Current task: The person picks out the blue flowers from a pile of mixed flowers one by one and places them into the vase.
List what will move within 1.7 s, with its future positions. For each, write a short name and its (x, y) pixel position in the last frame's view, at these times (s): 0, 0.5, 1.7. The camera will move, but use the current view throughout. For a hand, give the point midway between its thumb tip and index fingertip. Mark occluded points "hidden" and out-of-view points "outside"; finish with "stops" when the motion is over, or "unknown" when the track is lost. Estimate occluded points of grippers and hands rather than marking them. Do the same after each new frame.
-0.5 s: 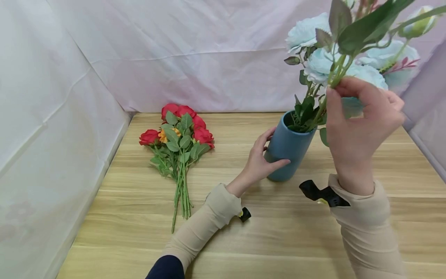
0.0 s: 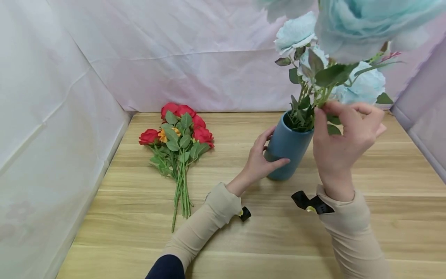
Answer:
light blue flower stem: (341, 54) (330, 66) (298, 80)
right hand: (326, 102) (319, 114) (321, 123)

